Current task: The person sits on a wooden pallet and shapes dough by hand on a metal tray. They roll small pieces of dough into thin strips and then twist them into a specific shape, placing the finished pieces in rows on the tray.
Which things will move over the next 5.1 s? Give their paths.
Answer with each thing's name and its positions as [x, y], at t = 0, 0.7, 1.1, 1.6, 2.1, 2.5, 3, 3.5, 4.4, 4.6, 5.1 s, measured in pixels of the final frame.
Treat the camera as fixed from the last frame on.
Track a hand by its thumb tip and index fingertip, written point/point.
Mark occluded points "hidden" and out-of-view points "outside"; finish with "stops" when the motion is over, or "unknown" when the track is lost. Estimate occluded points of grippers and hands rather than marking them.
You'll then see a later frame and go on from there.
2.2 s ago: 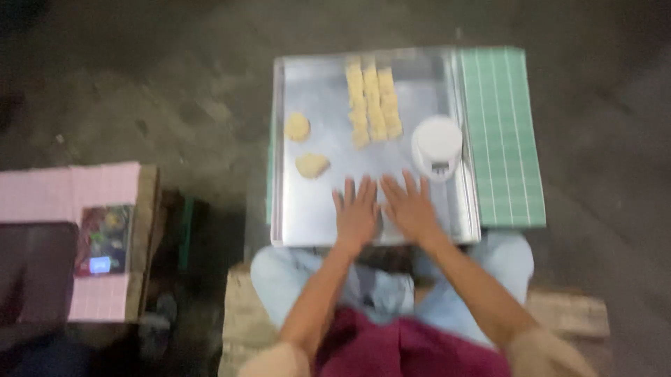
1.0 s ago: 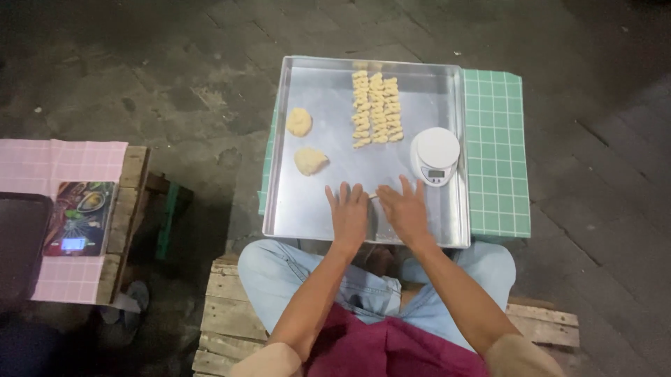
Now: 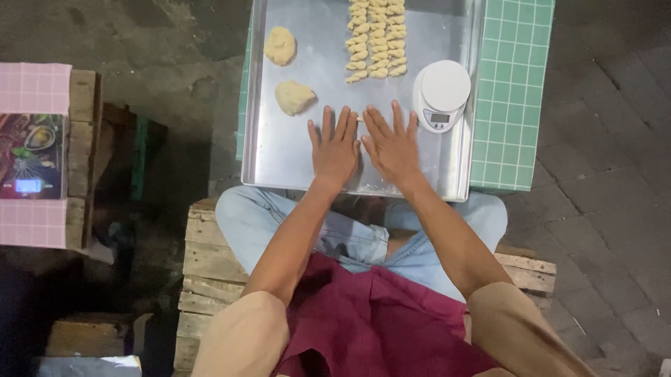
thin strip of dough: [360, 118] [362, 132] [364, 135] [368, 145] [369, 142] [373, 156] [371, 124] [373, 136] [364, 144] [366, 142] [387, 184]
left hand: [358, 140]/[353, 114] [350, 158]/[346, 131] [361, 154]/[359, 128] [362, 171]/[353, 147] [370, 165]/[368, 140] [355, 165]/[362, 151] [354, 139]/[365, 118] [365, 159]/[362, 133] [350, 170]/[343, 149] [345, 157]/[343, 140] [381, 181]/[380, 179]
right hand: [364, 136]/[366, 113] [378, 153]/[377, 127] [364, 152]/[370, 127] [381, 174]/[385, 149] [369, 160]/[374, 135] [378, 163]/[378, 148] [375, 129]/[373, 111] [381, 163]/[383, 137] [387, 176]/[392, 153] [403, 179]/[406, 165] [400, 210]/[399, 200]

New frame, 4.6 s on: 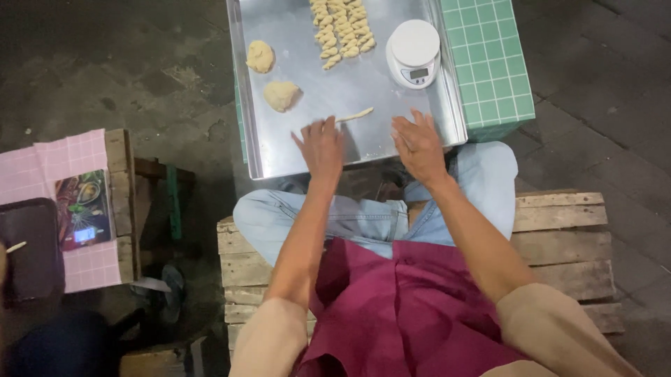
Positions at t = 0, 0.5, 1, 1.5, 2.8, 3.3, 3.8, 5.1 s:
thin strip of dough: [353, 116] [379, 141] [392, 194] [378, 207] [376, 219] [374, 219] [375, 223] [374, 226]
left hand: [339, 136]/[332, 120] [375, 143]/[374, 142] [391, 213]/[393, 200] [379, 220]/[378, 212] [380, 227]/[380, 221] [373, 221]/[369, 210] [374, 240]/[377, 218] [367, 226]/[368, 217]
right hand: [394, 135]/[393, 121] [397, 161]/[395, 155] [397, 196]/[400, 181] [384, 208]/[387, 198] [383, 218]/[381, 214] [378, 228]/[379, 215] [380, 224]/[382, 215] [378, 235]/[378, 225]

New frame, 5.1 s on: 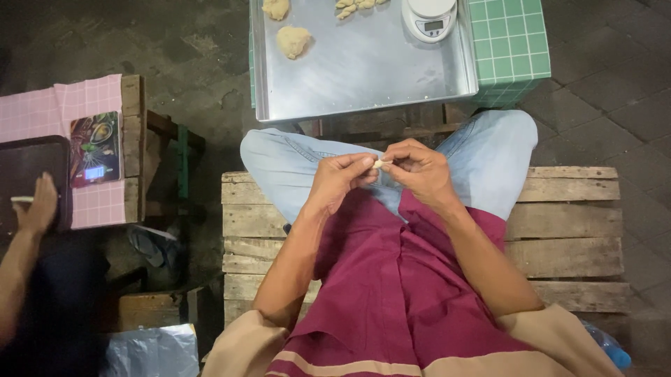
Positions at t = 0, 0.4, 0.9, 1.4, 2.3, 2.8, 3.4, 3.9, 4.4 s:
thin strip of dough: [379, 163] [383, 163] [390, 122] [358, 9] [348, 14] [348, 14] [348, 14] [348, 14] hidden
black smartphone: [287, 228] [287, 228] hidden hidden hidden hidden [275, 201] [278, 203] [282, 213]
left hand: [371, 162]/[373, 156] [377, 172]/[380, 158] [383, 123]/[383, 124] [353, 13]/[353, 21] [227, 117]/[231, 113] [298, 209]/[279, 219] [289, 214]/[276, 221] [287, 225]/[273, 229] [314, 234]/[273, 233]
right hand: [382, 167]/[383, 157] [385, 169]/[388, 156] [389, 124]/[393, 114] [411, 74]/[410, 76] [411, 75]/[411, 75] [405, 73]/[405, 73] [404, 73]/[406, 75] stops

